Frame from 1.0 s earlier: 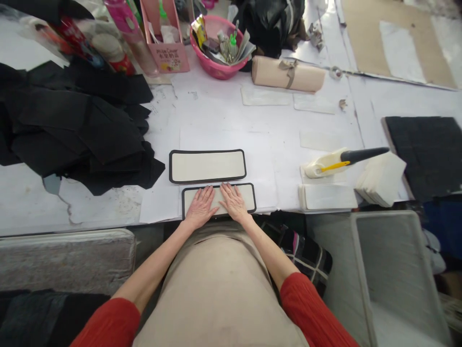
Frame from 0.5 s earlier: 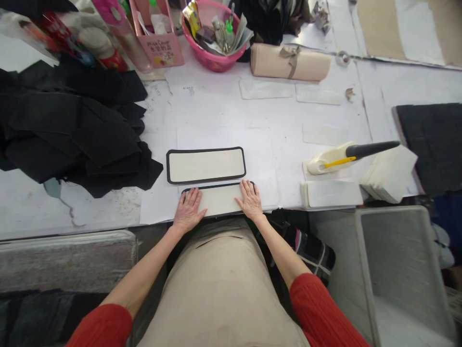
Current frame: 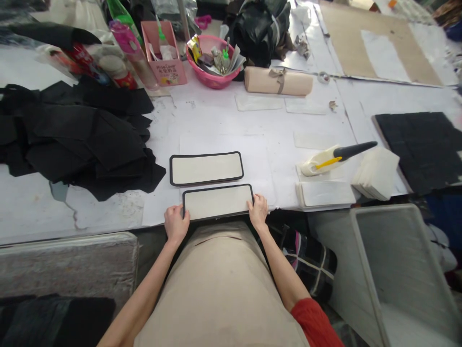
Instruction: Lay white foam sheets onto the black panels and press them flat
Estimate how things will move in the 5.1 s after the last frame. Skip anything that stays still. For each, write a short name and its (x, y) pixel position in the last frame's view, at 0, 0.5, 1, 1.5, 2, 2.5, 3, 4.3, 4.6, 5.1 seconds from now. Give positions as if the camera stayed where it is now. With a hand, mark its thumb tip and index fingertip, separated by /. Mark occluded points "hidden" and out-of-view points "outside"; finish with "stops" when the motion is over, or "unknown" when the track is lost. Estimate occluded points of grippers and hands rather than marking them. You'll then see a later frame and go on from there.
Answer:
black panel topped with white foam: (217, 202) (217, 204) (205, 171) stops
white foam sheet: (315, 141) (315, 141) (315, 141) (315, 141) (315, 141) (316, 138) (321, 117) (228, 205) (217, 205) (217, 203)
left hand: (186, 211)/(183, 206) (184, 212)/(181, 211) (169, 175)/(165, 173) (219, 181)/(219, 171) (228, 186)/(226, 169) (228, 185)/(226, 168) (229, 181)/(225, 170) (192, 208)/(189, 212) (185, 209)/(180, 213) (186, 207)/(182, 210)
right hand: (251, 202)/(252, 196) (251, 203)/(252, 197) (240, 169)/(243, 162) (278, 163)/(276, 166) (297, 140)/(297, 142) (300, 136)/(298, 137) (342, 120)/(340, 122) (268, 200)/(269, 205) (255, 202)/(254, 204) (253, 199)/(251, 200)

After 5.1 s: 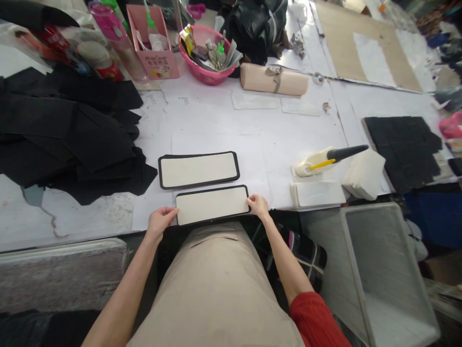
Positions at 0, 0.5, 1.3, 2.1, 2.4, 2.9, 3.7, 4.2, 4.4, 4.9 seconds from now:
left hand: (181, 210)/(176, 213) (182, 208)/(177, 211) (181, 208)/(178, 211) (181, 208)/(179, 210) (182, 208)/(179, 210) (181, 207)/(181, 205) (204, 211)/(203, 195) (199, 212)/(197, 196) (195, 213)/(191, 197) (180, 211)/(175, 207)
right hand: (249, 200)/(247, 201) (249, 200)/(248, 201) (248, 199)/(248, 201) (248, 200)/(247, 201) (248, 200)/(248, 200) (241, 198)/(241, 192) (223, 203)/(223, 188) (228, 203)/(231, 187) (234, 201)/(235, 188) (246, 205)/(248, 200)

